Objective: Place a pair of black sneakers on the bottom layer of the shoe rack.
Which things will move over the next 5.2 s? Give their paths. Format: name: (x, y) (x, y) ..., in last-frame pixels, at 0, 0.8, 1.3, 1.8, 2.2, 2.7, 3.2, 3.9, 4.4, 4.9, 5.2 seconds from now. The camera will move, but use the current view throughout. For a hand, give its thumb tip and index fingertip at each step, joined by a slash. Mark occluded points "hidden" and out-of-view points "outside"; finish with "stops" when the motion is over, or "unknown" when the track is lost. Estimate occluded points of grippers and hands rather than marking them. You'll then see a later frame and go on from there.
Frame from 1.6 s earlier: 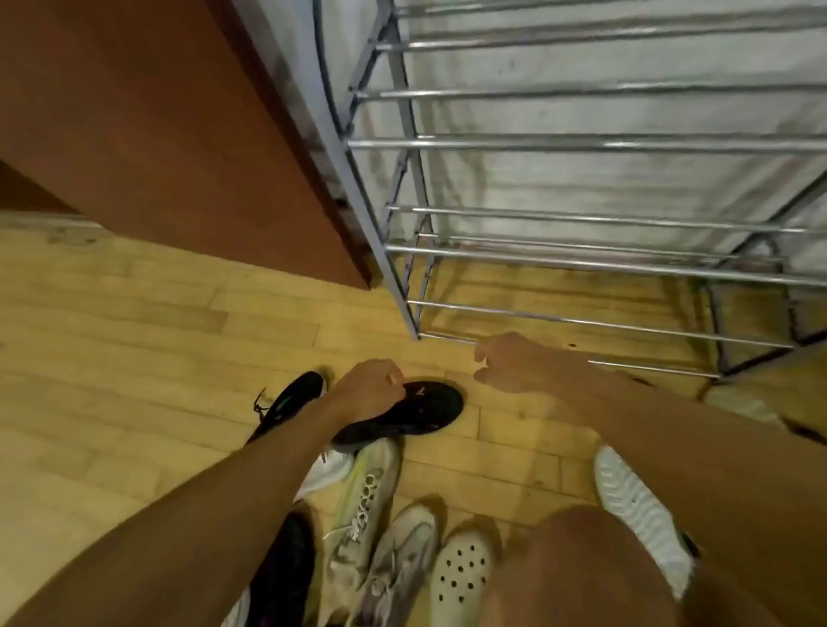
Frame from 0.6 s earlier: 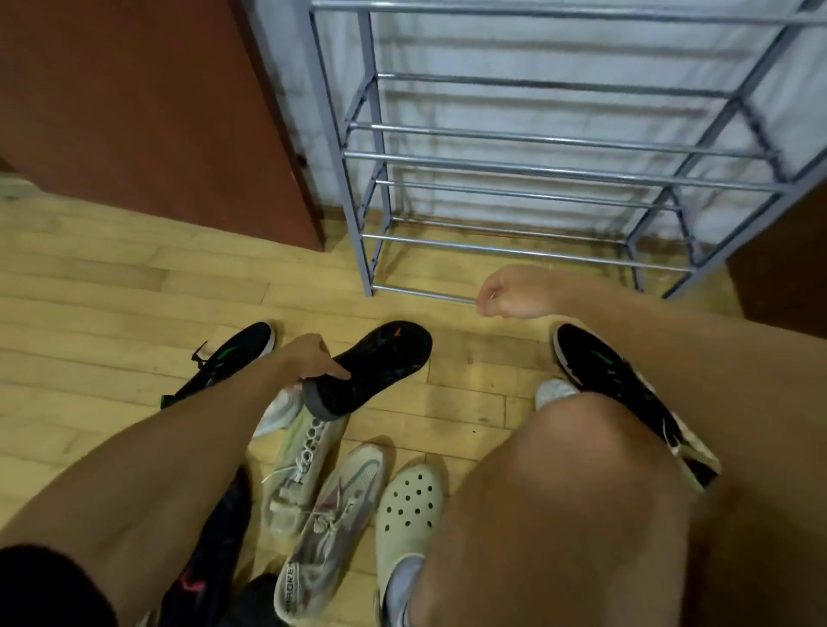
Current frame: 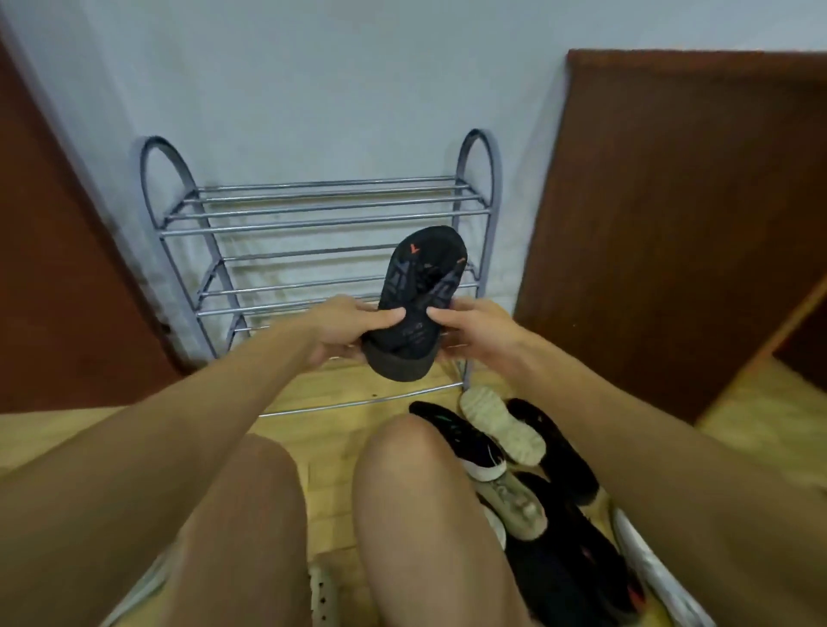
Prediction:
black sneaker with orange marks: (416, 300) (549, 424) (505, 431) (481, 438) (469, 443) (439, 402) (405, 366) (400, 365) stops
black sneaker with orange marks: (553, 447) (553, 447) (556, 442) (547, 439) (561, 438) (490, 401) (443, 361) (435, 358) stops
black sneaker with green stripes: (459, 440) (459, 440) (459, 440) (459, 440) (459, 440) (459, 440) (459, 440) (459, 440) (454, 425) (460, 417) (431, 352)
left hand: (407, 313)/(401, 328) (542, 474)/(538, 454) (494, 463)/(497, 452) (475, 463)/(473, 457) (469, 467)/(464, 461) (446, 422)/(441, 418) (406, 381)/(400, 381) (403, 385)/(393, 388) (448, 443)/(442, 442) (455, 426)/(441, 433) (441, 382)/(435, 391)
right hand: (423, 313)/(418, 316) (614, 477)/(602, 477) (575, 471)/(591, 460) (580, 467)/(594, 461) (589, 463)/(602, 459) (517, 430)/(521, 430) (457, 386)/(461, 385) (461, 389)/(461, 392) (475, 456)/(487, 446) (491, 448)/(490, 441) (477, 394)/(467, 370)

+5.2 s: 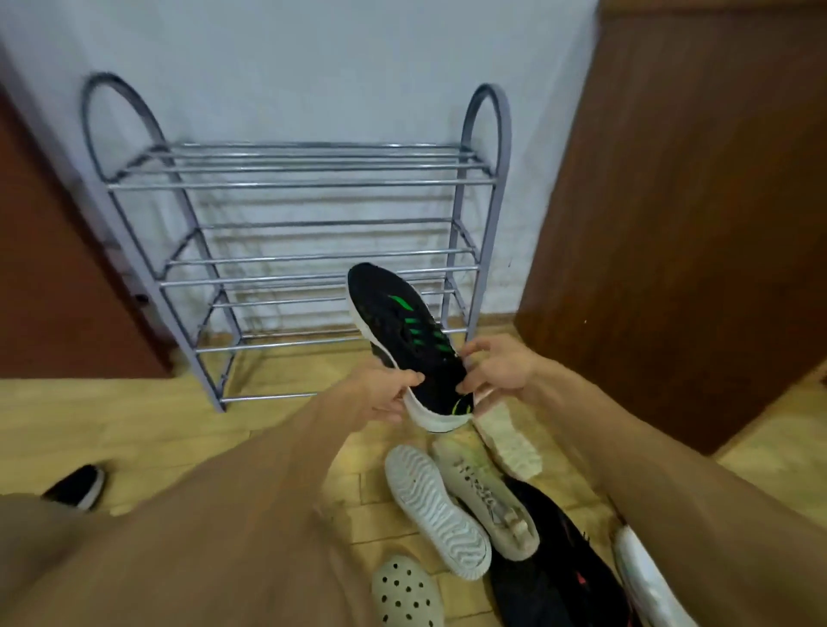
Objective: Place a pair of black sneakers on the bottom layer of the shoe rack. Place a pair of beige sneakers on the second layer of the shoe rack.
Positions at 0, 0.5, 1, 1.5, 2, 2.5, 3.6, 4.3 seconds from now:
black sneaker with green stripes: (408, 344) (81, 187) outside (39, 522) (133, 527) (162, 503) (307, 365) (300, 362)
black sneaker with green stripes: (75, 489) (75, 489) (75, 489) (75, 489) (11, 547) (38, 531) (262, 364) (265, 362)
left hand: (423, 379)/(416, 389) (120, 276)/(104, 280) outside outside outside (11, 578)/(1, 587) (251, 397)/(247, 395) (237, 401)/(226, 408)
right hand: (465, 397)/(455, 368) (165, 288)/(197, 280) outside/(5, 472) (98, 554)/(111, 536) (155, 568)/(186, 551) (179, 532)/(200, 517) (312, 389)/(322, 388) (306, 391)/(311, 389)

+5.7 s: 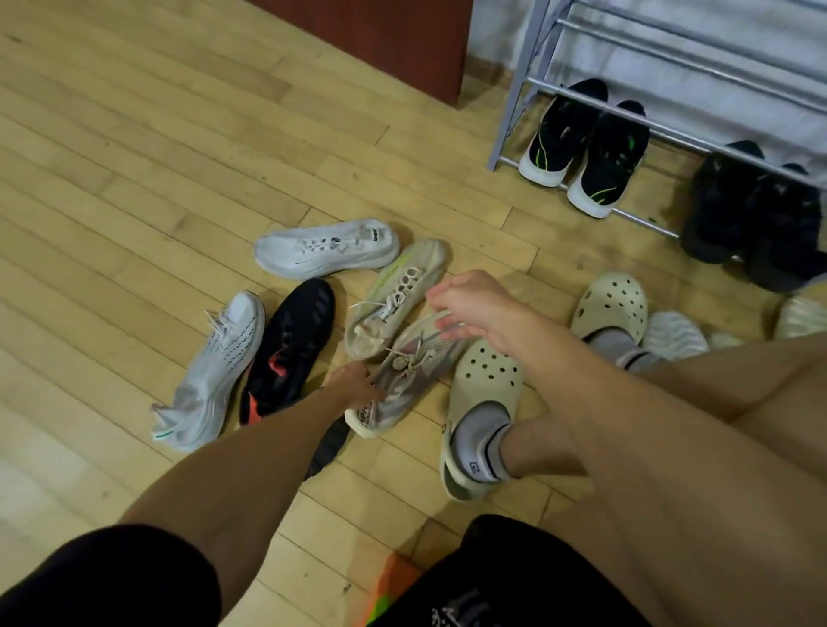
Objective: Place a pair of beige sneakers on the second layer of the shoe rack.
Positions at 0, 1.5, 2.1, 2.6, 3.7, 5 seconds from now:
beige sneaker with pink-gray panels: (408, 371) outside (812, 377) (767, 439) (728, 364) (771, 370)
beige sneaker with pink-gray panels: (801, 318) (801, 318) (801, 318) (801, 318) (801, 318) (786, 457)
left hand: (386, 395)/(367, 380) outside outside outside/(797, 473) (783, 426)/(762, 402) (824, 429)/(771, 400)
right hand: (429, 301)/(425, 296) outside outside (812, 606)/(808, 588) (790, 469)/(819, 504) (785, 564)/(784, 532)

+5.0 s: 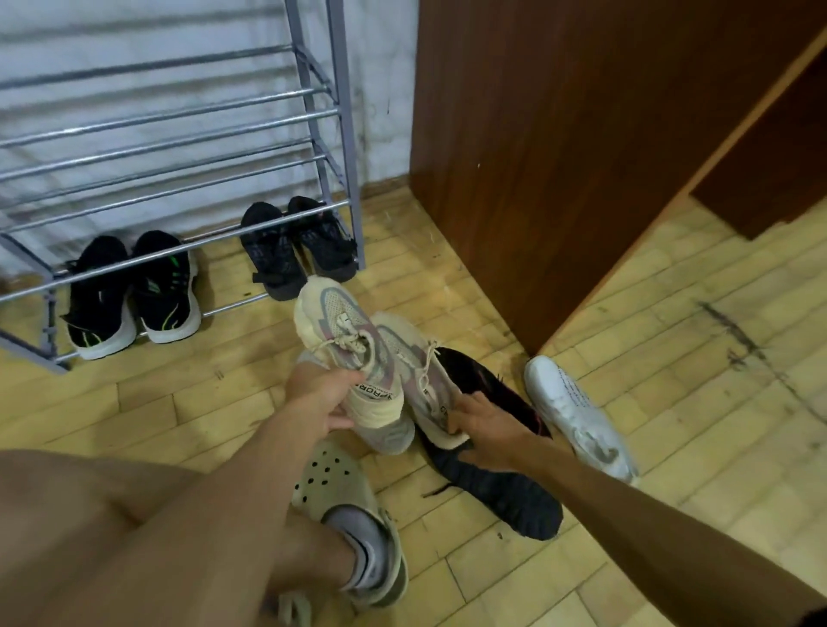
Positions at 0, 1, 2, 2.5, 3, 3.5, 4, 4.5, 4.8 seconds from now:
beige sneaker with pink-gray panels: (349, 349) (352, 353) (230, 199) (259, 189) stops
beige sneaker with pink-gray panels: (421, 378) (424, 393) (296, 172) (306, 170) (312, 174) stops
beige sneaker with lime streak: (406, 379) (406, 379) (406, 379) (406, 379) (406, 379) (406, 379) (410, 377) (393, 330) (295, 216)
left hand: (370, 376)/(350, 377) (370, 386)/(347, 383) (237, 213)/(219, 209) (252, 195)/(243, 185) (300, 255)/(292, 252) (395, 397)/(397, 395) (396, 387)/(394, 389) (387, 378)/(379, 375) (311, 279)/(294, 279)
right hand: (461, 449)/(448, 429) (439, 398)/(454, 393) (315, 201)/(326, 202) (328, 185)/(327, 188) (367, 249)/(360, 249) (453, 379)/(458, 365) (429, 397)/(444, 363) (423, 375)/(427, 368) (340, 297)/(335, 276)

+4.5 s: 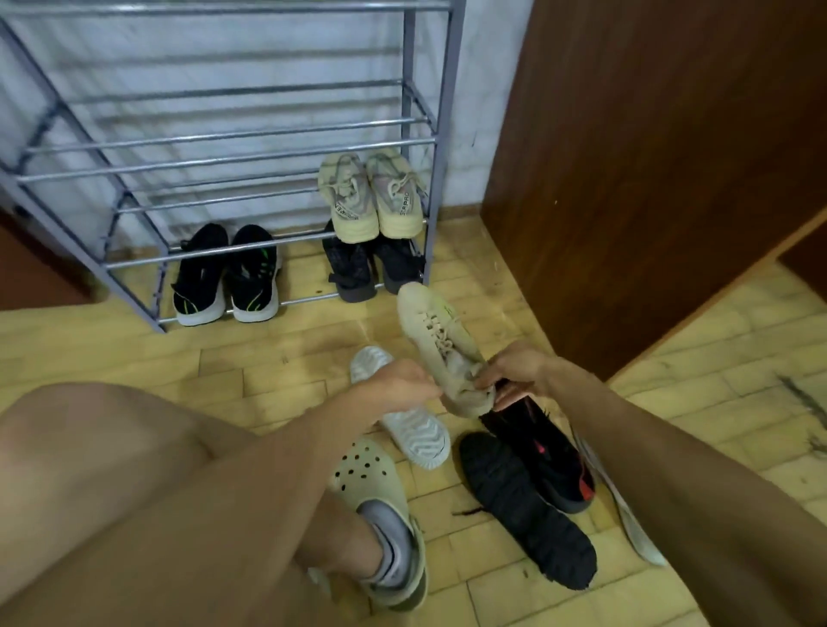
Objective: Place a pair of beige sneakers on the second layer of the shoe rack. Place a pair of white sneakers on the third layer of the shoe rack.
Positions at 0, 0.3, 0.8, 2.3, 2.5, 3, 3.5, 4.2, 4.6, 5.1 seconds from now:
beige sneaker with lime streak: (446, 348) (380, 229) outside (133, 449) (123, 442) (126, 378) (219, 245) (218, 216) stops
beige sneaker with lime streak: hidden hidden outside (96, 533) (79, 531) outside (107, 269) (156, 219) stops
left hand: (444, 387)/(436, 382) (403, 282)/(384, 281) outside (87, 582)/(76, 600) (88, 566)/(70, 591) (2, 516)/outside (113, 308)/(97, 312) (147, 231)/(146, 237) (87, 274)/(87, 280) outside
right hand: (476, 392)/(480, 387) (423, 302)/(419, 284) outside (109, 503)/(144, 471) (102, 499)/(127, 478) (106, 440)/(135, 413) (202, 276)/(226, 266) (209, 233)/(225, 237) (186, 258)/(199, 257) (66, 453)/(65, 443)

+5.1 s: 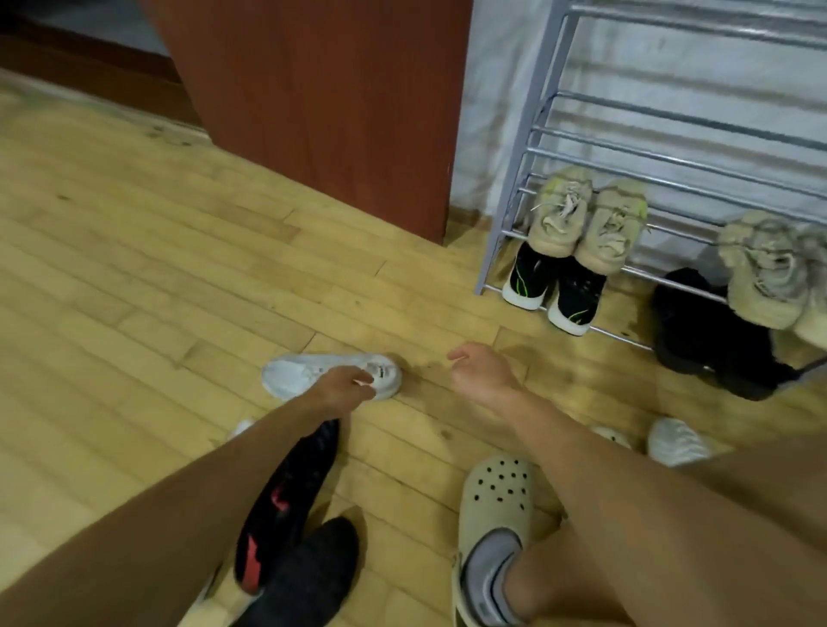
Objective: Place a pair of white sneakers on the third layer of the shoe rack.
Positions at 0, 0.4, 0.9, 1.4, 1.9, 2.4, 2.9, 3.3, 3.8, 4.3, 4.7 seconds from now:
white sneaker: (326, 375) (326, 375) (338, 374) (365, 406) (364, 406) (417, 356) outside outside outside (803, 472) outside
white sneaker: (677, 443) (677, 443) (677, 443) (677, 443) (677, 443) (677, 443) (677, 443) (677, 443) (677, 443) (682, 545) (672, 558)
left hand: (374, 387)/(371, 379) (362, 410)/(353, 396) (383, 408)/(390, 361) (368, 463)/(354, 432) (373, 448)/(337, 438) (427, 405)/(418, 400) (749, 232)/(739, 196) outside outside (761, 513)/(731, 484) (796, 541)/(771, 515)
right hand: (459, 370)/(449, 358) (433, 402)/(428, 391) (471, 408)/(466, 398) (459, 424)/(450, 420) (456, 429)/(447, 427) (483, 390)/(481, 394) (805, 239)/(779, 216) outside outside (724, 573)/(745, 570) (720, 600)/(722, 593)

